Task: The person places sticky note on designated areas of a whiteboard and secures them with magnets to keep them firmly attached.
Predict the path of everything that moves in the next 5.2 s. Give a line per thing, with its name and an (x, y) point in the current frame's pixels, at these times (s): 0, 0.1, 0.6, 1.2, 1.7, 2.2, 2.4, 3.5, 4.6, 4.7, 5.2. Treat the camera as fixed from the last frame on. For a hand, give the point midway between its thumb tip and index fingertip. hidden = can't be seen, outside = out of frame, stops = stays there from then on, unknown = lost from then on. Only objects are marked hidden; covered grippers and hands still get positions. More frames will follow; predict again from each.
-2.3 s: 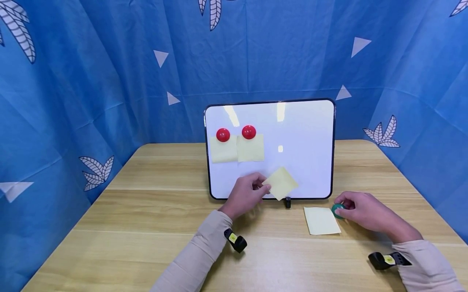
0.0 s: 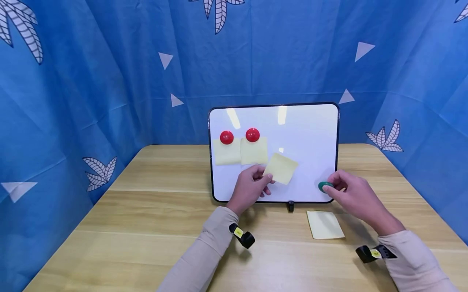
pale yellow sticky note: (281, 169) (280, 168) (280, 161) (278, 156) (280, 153) (279, 152) (279, 152) stops
green round magnet: (325, 187) (324, 184) (317, 179) (307, 167) (305, 164) (299, 154) (295, 148) (288, 140) (284, 137) stops
left hand: (269, 175) (269, 175) (268, 170) (268, 165) stops
right hand: (324, 188) (323, 185) (316, 179) (307, 167) (305, 165) (299, 156) (296, 150) (289, 142) (286, 139) stops

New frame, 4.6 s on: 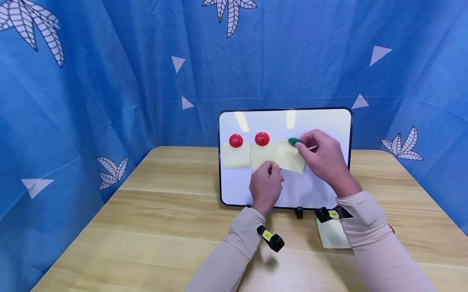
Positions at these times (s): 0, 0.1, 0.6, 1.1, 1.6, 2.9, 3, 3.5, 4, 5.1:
left hand: (276, 167) (276, 168) (278, 167) (282, 167) (282, 168) (281, 170) (281, 170) (283, 174) (291, 181) (314, 213)
right hand: (296, 143) (296, 143) (295, 141) (293, 139) (293, 138) (294, 137) (295, 138) (304, 148) (312, 161) (339, 183)

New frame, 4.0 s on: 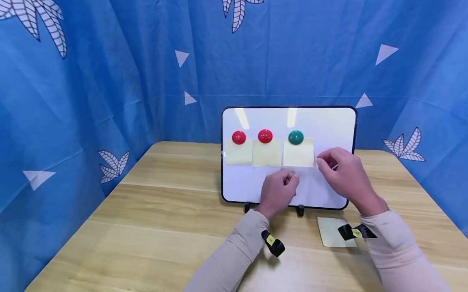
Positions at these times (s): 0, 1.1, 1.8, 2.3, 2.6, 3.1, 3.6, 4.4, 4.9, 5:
left hand: (294, 180) (316, 212) (321, 222) (323, 234) (326, 232) (323, 232) (322, 233) (325, 227) (323, 230) (323, 231)
right hand: (315, 160) (342, 182) (363, 191) (374, 196) (378, 202) (385, 216) (385, 224) (382, 223) stops

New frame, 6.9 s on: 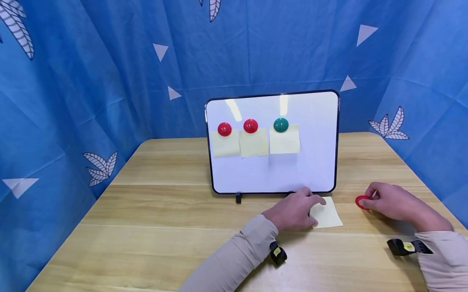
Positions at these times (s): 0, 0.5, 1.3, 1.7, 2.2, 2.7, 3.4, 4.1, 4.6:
pale yellow sticky note: (324, 212) (324, 211) (321, 198) (320, 189) (316, 177) (315, 168) (317, 162) (317, 159) (317, 158)
red round magnet: (363, 202) (364, 202) (362, 201) (361, 201) (361, 200) (355, 195) (351, 182) (348, 164) (344, 154)
left hand: (318, 214) (317, 209) (315, 196) (313, 188) (309, 181) (307, 173) (310, 169) (310, 165) (310, 165)
right hand: (362, 203) (362, 204) (360, 202) (359, 202) (358, 201) (353, 195) (352, 183) (349, 166) (346, 155)

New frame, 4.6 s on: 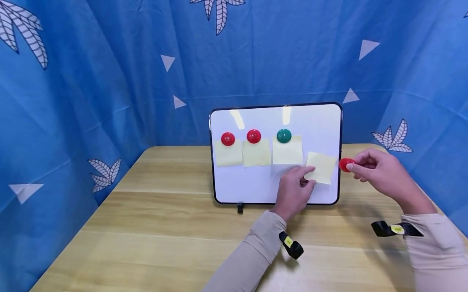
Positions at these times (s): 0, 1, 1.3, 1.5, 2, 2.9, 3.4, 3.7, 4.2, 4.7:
red round magnet: (347, 165) (334, 153) (330, 154) (329, 153) stops
right hand: (349, 166) (336, 155) (332, 156) (331, 155) (331, 154) (328, 153) (329, 152) stops

